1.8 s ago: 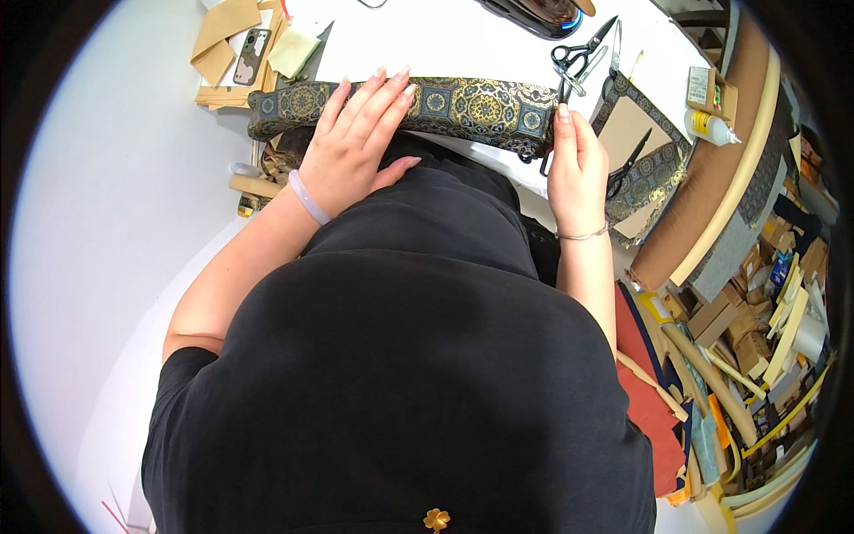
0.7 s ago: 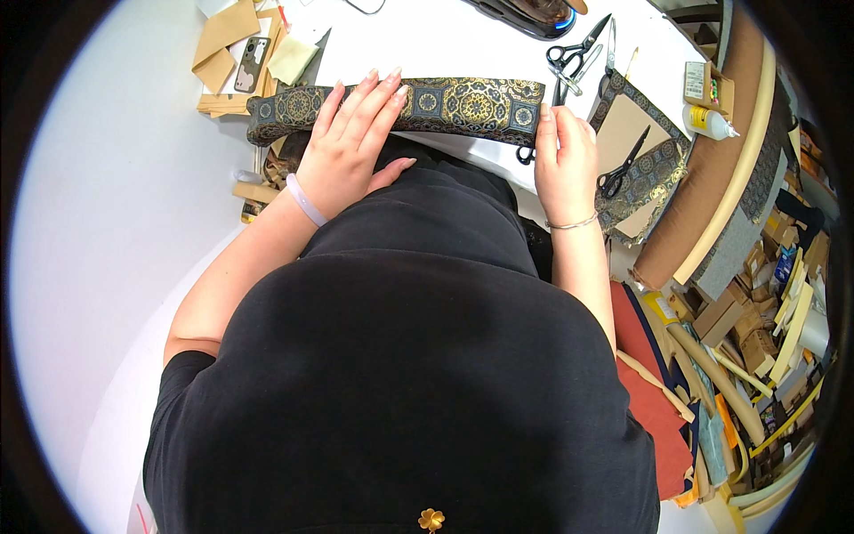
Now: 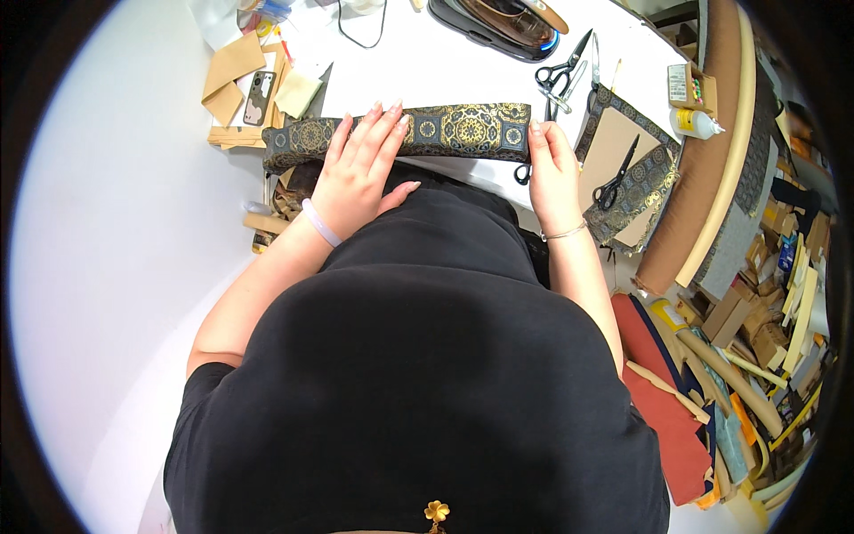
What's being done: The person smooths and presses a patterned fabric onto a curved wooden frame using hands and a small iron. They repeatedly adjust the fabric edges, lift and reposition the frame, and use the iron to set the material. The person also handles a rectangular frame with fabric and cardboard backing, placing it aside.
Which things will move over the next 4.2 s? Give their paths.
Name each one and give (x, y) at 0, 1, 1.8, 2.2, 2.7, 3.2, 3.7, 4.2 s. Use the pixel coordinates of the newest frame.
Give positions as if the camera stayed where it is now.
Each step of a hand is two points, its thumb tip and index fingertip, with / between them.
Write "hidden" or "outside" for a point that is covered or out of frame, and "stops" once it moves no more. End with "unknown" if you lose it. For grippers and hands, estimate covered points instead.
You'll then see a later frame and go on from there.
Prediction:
frame covered in black and gold patterned fabric: (398, 131) (399, 132) (405, 133) (428, 127) (436, 117) (449, 69) stops
left hand: (409, 181)/(403, 121) (408, 181)/(403, 121) (409, 182)/(409, 123) (366, 135)/(346, 90) (280, 104)/(310, 86) (296, 54)/(331, 48) (451, 118)/(469, 64) (453, 132)/(475, 69)
right hand: (533, 125)/(525, 144) (494, 160)/(500, 120) (510, 158)/(512, 124) (535, 171)/(540, 135) (532, 162)/(536, 129) (538, 123)/(549, 109) (540, 121)/(552, 110) (560, 135)/(537, 112)

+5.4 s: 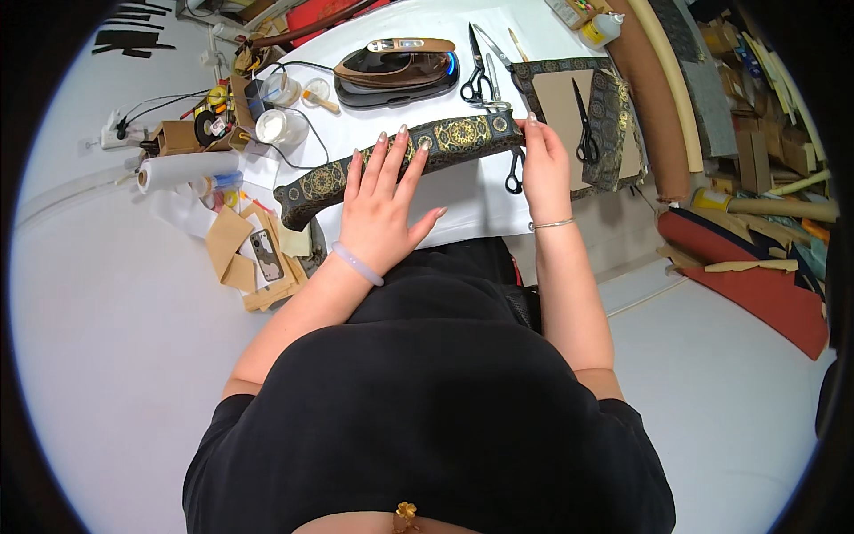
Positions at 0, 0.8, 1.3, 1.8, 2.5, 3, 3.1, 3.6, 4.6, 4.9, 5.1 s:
right hand: (532, 121)/(517, 122) (485, 105)/(482, 114) (447, 118)/(478, 131) (470, 130)/(486, 131) (483, 122)/(498, 127) (483, 118)/(498, 125) (487, 110)/(497, 119) (506, 126)/(508, 124) (529, 122)/(505, 131) (534, 121)/(507, 130) (522, 120)/(510, 117)

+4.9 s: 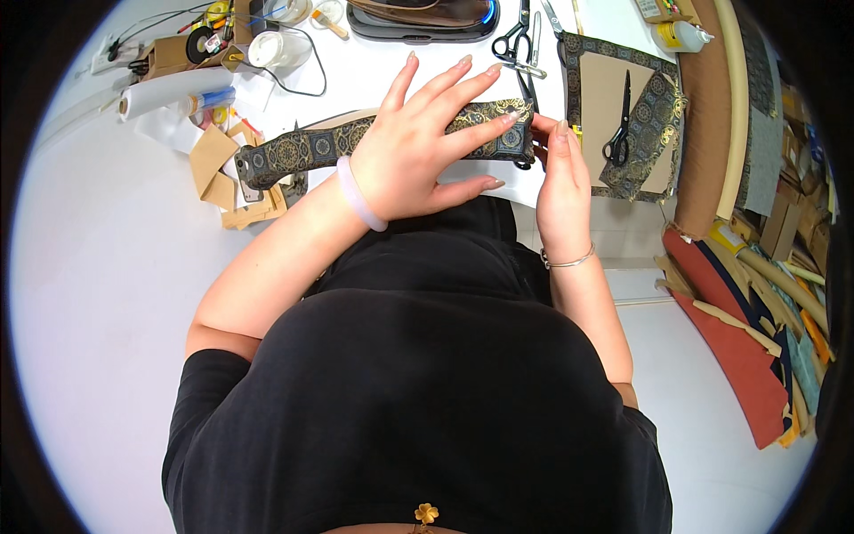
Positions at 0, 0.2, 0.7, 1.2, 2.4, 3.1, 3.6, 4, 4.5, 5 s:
left hand: (481, 180)/(516, 131) (467, 176)/(506, 137) (462, 165)/(484, 104) (462, 168)/(483, 106) (503, 159)/(498, 111) (455, 166)/(445, 97) (418, 160)/(405, 116) (431, 166)/(405, 120) (425, 158)/(407, 114) (464, 142)/(460, 105)
right hand: (562, 126)/(527, 120) (547, 124)/(535, 110) (496, 168)/(496, 121) (519, 164)/(511, 104) (547, 144)/(533, 141) (523, 149)/(533, 140) (530, 150)/(540, 142) (535, 154)/(544, 144) (564, 144)/(548, 139) (523, 140)/(530, 126)

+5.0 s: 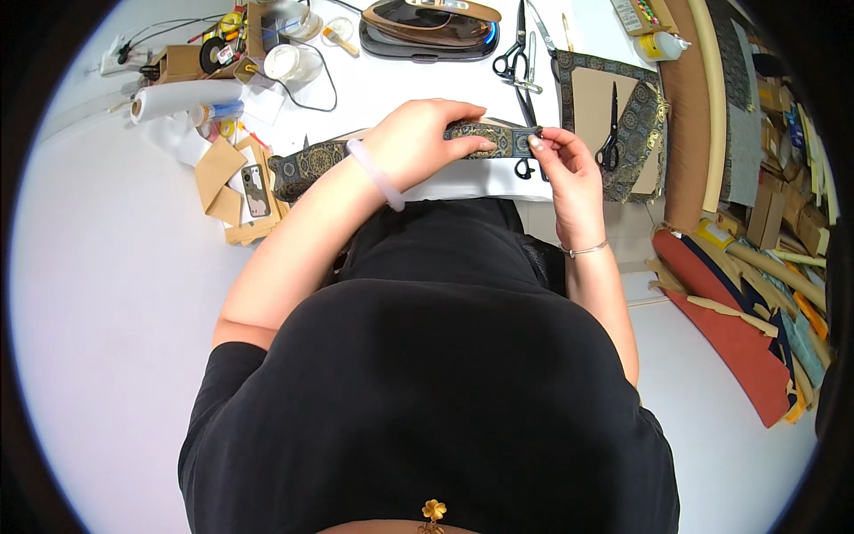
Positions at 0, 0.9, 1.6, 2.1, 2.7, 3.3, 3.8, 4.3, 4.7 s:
frame covered in black and gold patterned fabric: (407, 144) (404, 141) (405, 139) (408, 137) (394, 138) (406, 140) (400, 144) (389, 149) (393, 158)
left hand: (485, 145)/(477, 114) (514, 121)/(507, 110) (518, 106)/(514, 99) (514, 105)/(511, 98) (426, 154)/(441, 112) (370, 166)/(335, 115) (367, 178)/(323, 124) (413, 162)/(415, 133) (389, 171)/(379, 142)
right hand: (534, 143)/(537, 132) (528, 142)/(530, 128) (520, 149)/(526, 151) (525, 158)/(557, 133) (467, 157)/(471, 110) (461, 158)/(483, 93) (415, 162)/(438, 98) (439, 161)/(432, 122) (428, 160)/(430, 130)

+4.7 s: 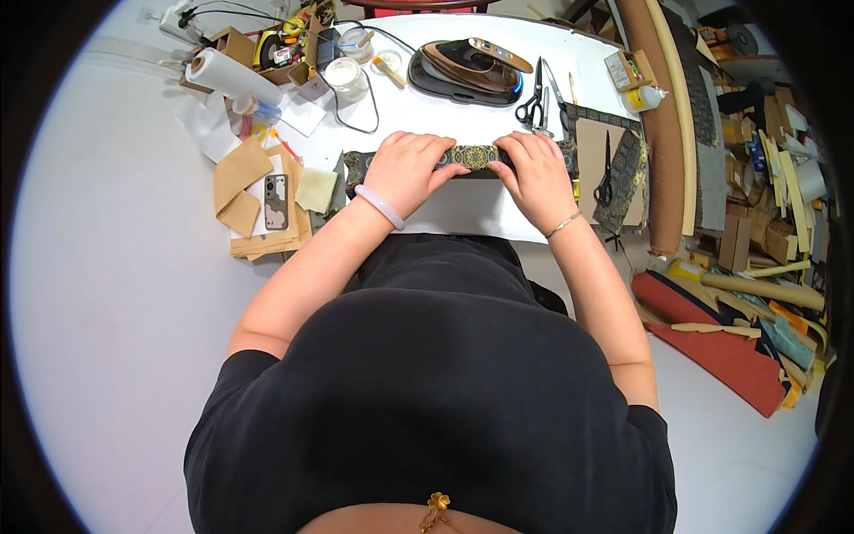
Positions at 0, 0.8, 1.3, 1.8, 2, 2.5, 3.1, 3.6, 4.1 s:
frame covered in black and gold patterned fabric: (464, 159) (459, 167) (458, 168) (476, 63) outside outside outside (447, 169) (442, 183)
left hand: (460, 169)/(455, 143) (391, 186)/(379, 144) (380, 184)/(371, 149) (326, 75)/(323, 47) (291, 5)/outside outside outside (348, 184)/(345, 174) (348, 198)/(346, 184)
right hand: (494, 164)/(498, 139) (562, 149)/(548, 143) (545, 188)/(543, 169) (617, 112)/(621, 94) (629, 54)/(638, 35) (631, 16)/(646, 2) (628, 33)/(646, 13) (549, 199)/(553, 179) (533, 212)/(537, 189)

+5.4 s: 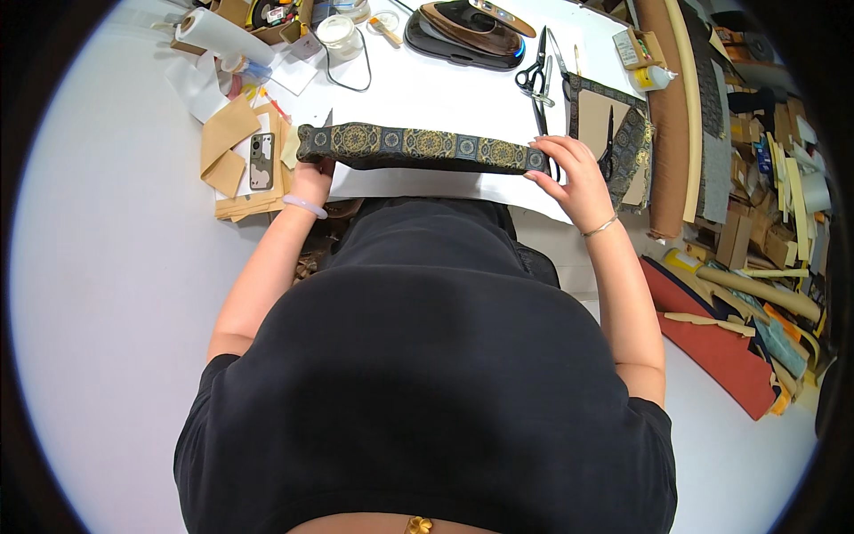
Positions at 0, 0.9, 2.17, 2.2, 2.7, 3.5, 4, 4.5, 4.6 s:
frame covered in black and gold patterned fabric: (427, 147) outside outside outside outside (435, 140) (426, 133) stops
left hand: (328, 156)/(325, 144) outside outside outside outside (340, 155)/(335, 148) (331, 155)/(326, 154) stops
right hand: (531, 178)/(537, 144) outside unknown

